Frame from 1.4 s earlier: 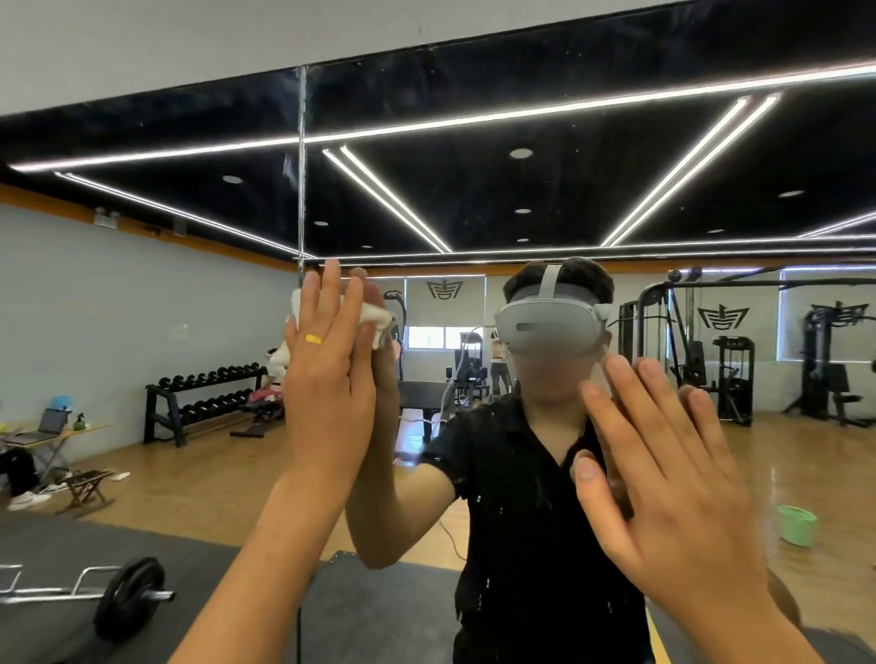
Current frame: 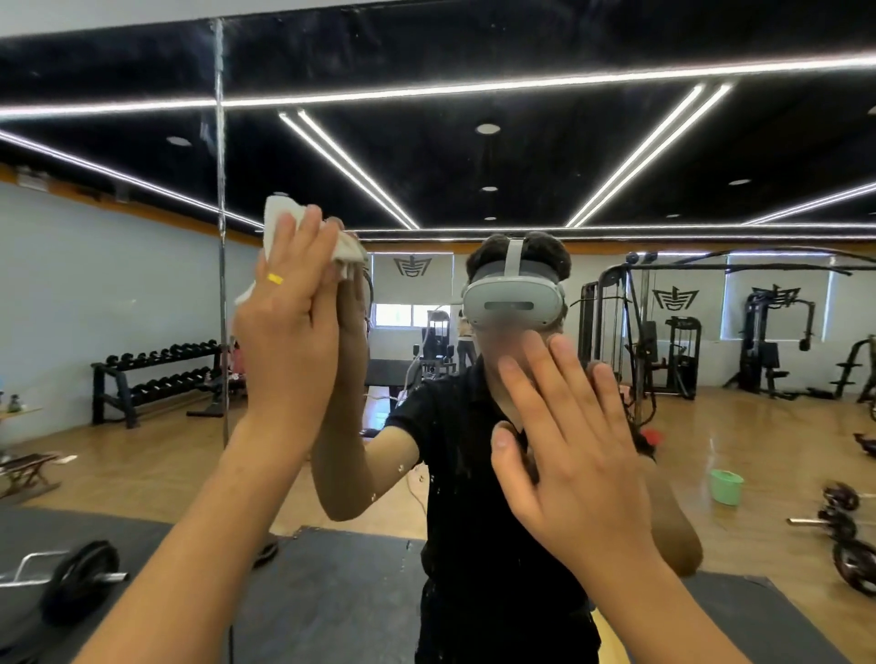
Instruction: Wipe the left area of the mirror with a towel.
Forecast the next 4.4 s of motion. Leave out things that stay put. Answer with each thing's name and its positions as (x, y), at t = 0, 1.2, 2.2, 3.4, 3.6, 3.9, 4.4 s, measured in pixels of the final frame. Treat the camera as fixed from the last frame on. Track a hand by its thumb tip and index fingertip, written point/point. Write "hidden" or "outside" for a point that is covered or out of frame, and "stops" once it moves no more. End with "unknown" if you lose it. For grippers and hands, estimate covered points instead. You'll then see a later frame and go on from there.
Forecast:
white towel: (304, 244) (395, 293) (398, 326) (552, 309) (585, 299) (549, 370) (554, 441)
left hand: (327, 270)/(319, 225) (425, 343)/(425, 292) (425, 383)/(437, 329) (587, 350)/(587, 296) (595, 361)/(600, 305) (573, 406)/(566, 359) (581, 491)/(560, 437)
right hand: (509, 422)/(514, 351) (508, 420)/(517, 352) (594, 431)/(602, 350) (728, 442)/(720, 372) (730, 443)/(722, 372) (731, 443)/(723, 372) (735, 442)/(730, 369)

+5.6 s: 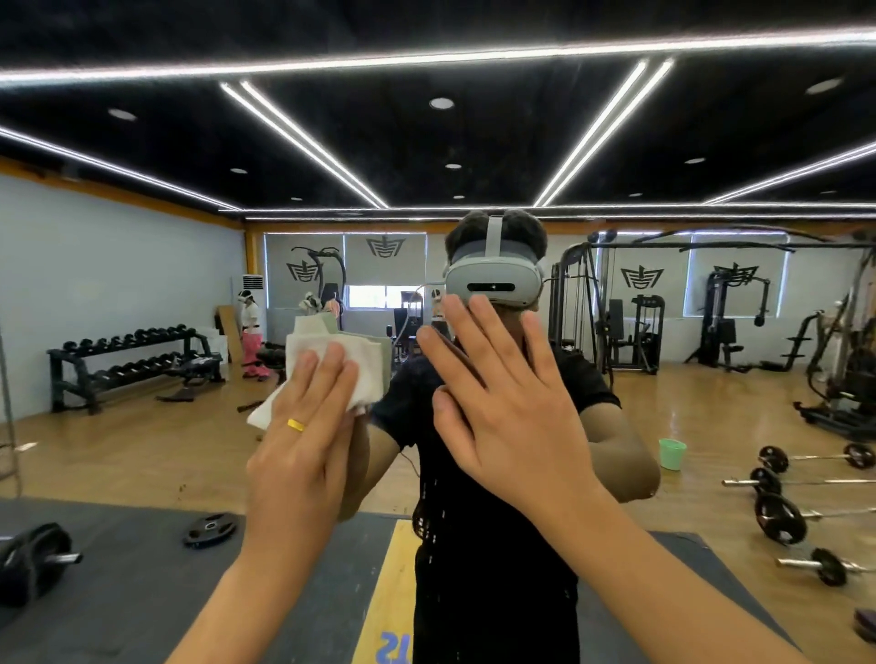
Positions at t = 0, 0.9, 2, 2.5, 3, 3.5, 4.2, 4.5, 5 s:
white towel: (328, 367) (381, 326) (429, 331) (505, 214) (507, 314) (518, 354) (621, 247) (595, 323) (610, 274)
left hand: (346, 409)/(347, 365) (406, 362)/(401, 315) (459, 377)/(452, 333) (524, 271)/(522, 214) (531, 351)/(536, 300) (545, 398)/(540, 351) (650, 296)/(627, 247) (624, 361)/(602, 317) (608, 344)/(649, 291)
right hand: (447, 384)/(437, 318) (622, 391)/(610, 319) (627, 389)/(616, 320) (626, 386)/(617, 315) (628, 386)/(617, 316) (665, 383)/(661, 305) (786, 367)/(796, 287) stops

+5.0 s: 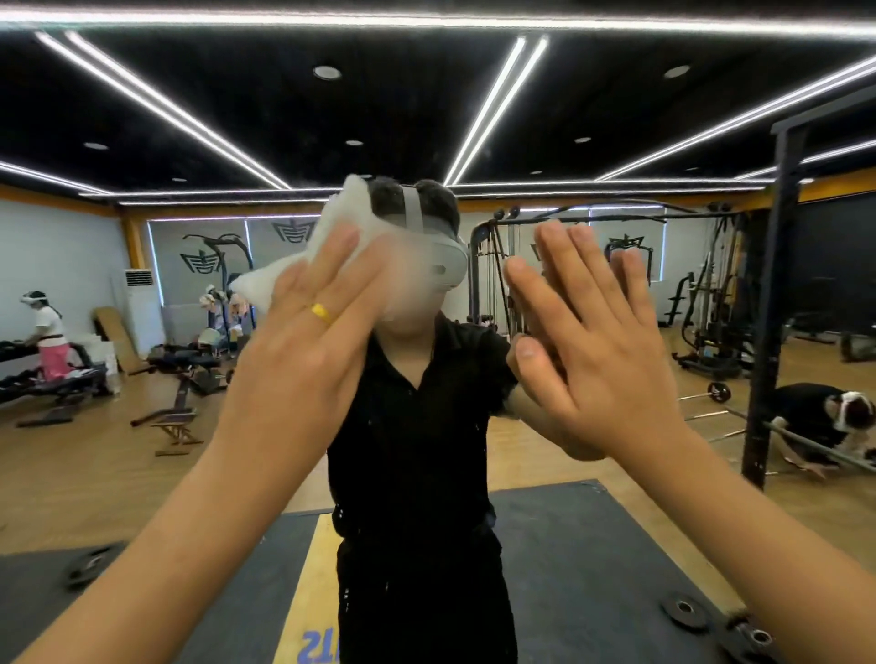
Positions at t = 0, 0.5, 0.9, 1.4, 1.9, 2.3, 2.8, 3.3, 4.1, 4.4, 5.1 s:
white towel: (335, 244) (362, 227) (380, 243) (348, 284) (347, 363) (458, 167) (448, 233) (579, 179) (557, 303) (626, 188) (611, 202)
left hand: (353, 322)/(377, 260) (358, 308)/(385, 238) (405, 307)/(421, 251) (364, 340)/(390, 293) (378, 418)/(389, 364) (471, 239)/(495, 176) (475, 290)/(490, 240) (582, 257)/(609, 198) (583, 358)/(593, 307) (621, 243)/(659, 186) (610, 257)/(645, 181)
right hand: (528, 328)/(527, 249) (528, 327)/(525, 247) (527, 329)/(525, 248) (527, 327)/(526, 248) (528, 327)/(527, 248) (527, 328)/(528, 248) (690, 337)/(699, 255) (689, 337)/(701, 256) stops

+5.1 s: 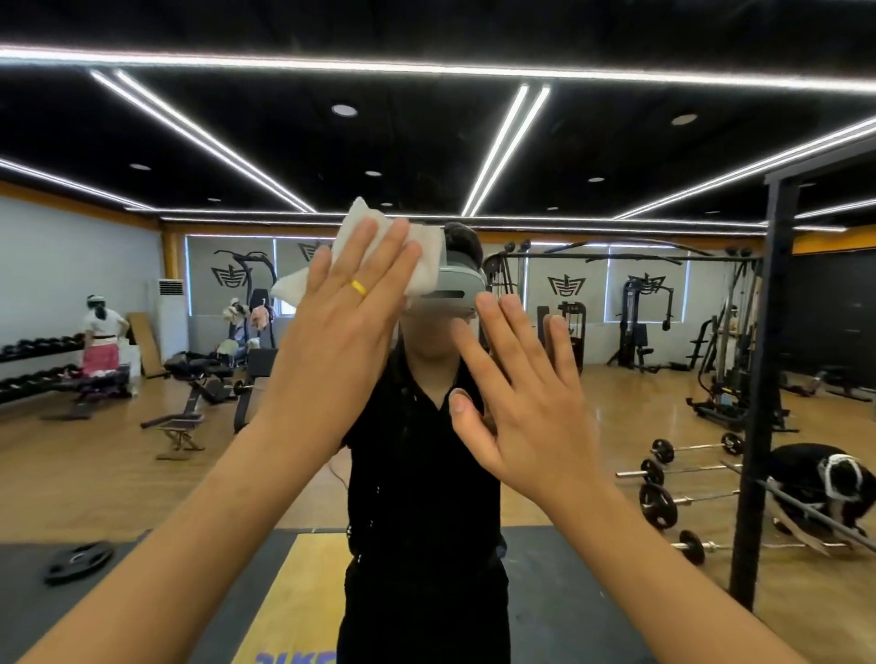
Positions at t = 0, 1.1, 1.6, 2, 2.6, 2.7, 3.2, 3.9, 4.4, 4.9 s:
white towel: (372, 256) (363, 295) (365, 293) (459, 257) (346, 218) (423, 256) (512, 244) (592, 278) (642, 196) (574, 414)
left hand: (383, 305)/(400, 240) (363, 336)/(367, 264) (389, 328)/(387, 272) (484, 304)/(494, 245) (364, 262)/(367, 209) (441, 302)/(444, 248) (524, 289)/(529, 240) (598, 330)/(613, 280) (644, 240)/(674, 184) (606, 450)/(595, 400)
right hand: (463, 385)/(468, 314) (463, 383)/(471, 312) (574, 364)/(575, 285) (654, 375)/(664, 302) (661, 371)/(665, 303) (660, 372)/(666, 302) stops

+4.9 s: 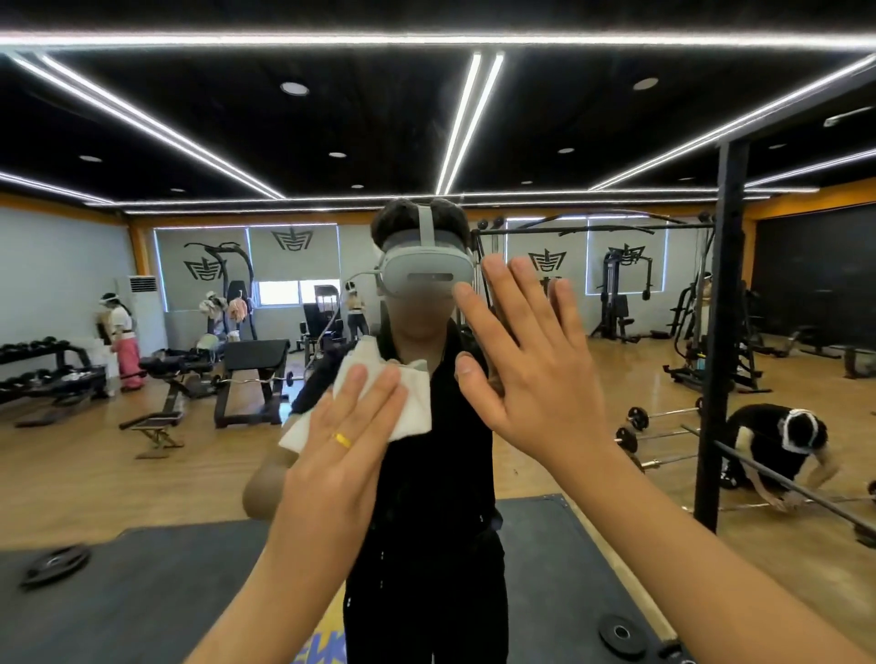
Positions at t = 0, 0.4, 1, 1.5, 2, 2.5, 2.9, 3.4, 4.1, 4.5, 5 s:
white towel: (367, 397) (369, 392) (368, 432) (395, 372) (452, 300) (475, 189) (484, 237) (537, 196) (549, 220) (589, 209) (599, 343)
left hand: (393, 432)/(398, 381) (387, 428)/(393, 372) (388, 464)/(402, 420) (423, 399)/(430, 351) (468, 342)/(480, 291) (467, 234)/(480, 175) (500, 288)/(511, 229) (545, 237)/(561, 176) (563, 255)/(580, 205) (606, 250)/(626, 198) (611, 376)/(626, 334)
right hand: (467, 346)/(475, 276) (469, 348)/(473, 276) (472, 345)/(476, 277) (549, 345)/(545, 273) (601, 336)/(601, 270) (603, 334)/(602, 270) (602, 334)/(601, 270) (603, 334)/(604, 270) (620, 333)/(626, 262) (756, 329)/(763, 259) (761, 328)/(765, 262)

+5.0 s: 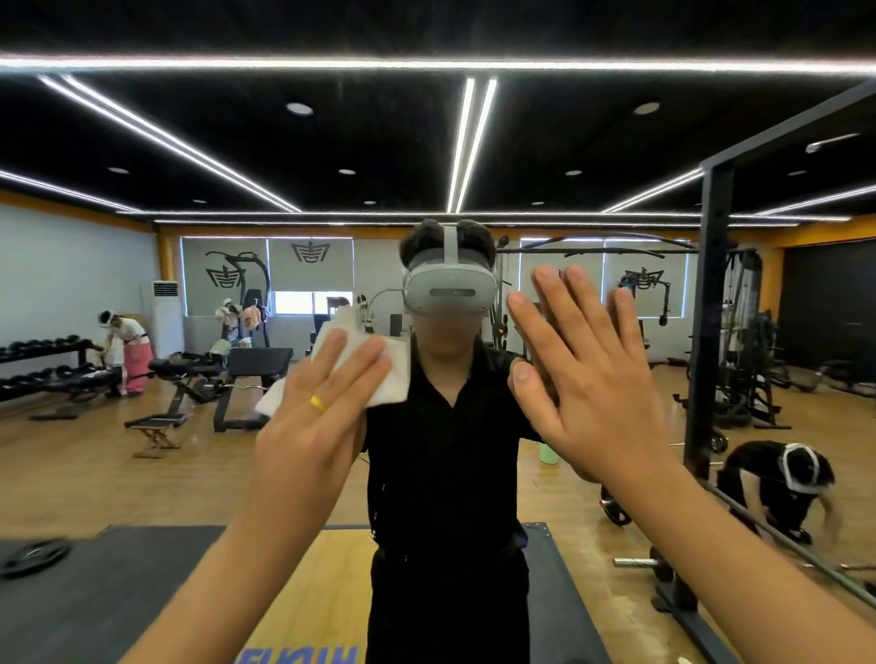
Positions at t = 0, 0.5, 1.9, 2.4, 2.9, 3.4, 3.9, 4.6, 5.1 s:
white towel: (345, 363) (384, 228) (385, 309) (437, 235) (463, 208) (454, 242) (518, 216) (543, 265) (559, 234)
left hand: (360, 398)/(378, 355) (385, 285)/(412, 230) (409, 330)/(422, 298) (439, 285)/(466, 234) (469, 256)/(491, 207) (466, 290)/(491, 234) (514, 277)/(543, 220) (570, 306)/(553, 261) (573, 269)/(589, 221)
right hand: (525, 356)/(526, 286) (527, 354)/(528, 286) (527, 357)/(531, 288) (528, 358)/(530, 290) (529, 357)/(529, 291) (670, 358)/(676, 284) (673, 362)/(677, 293) stops

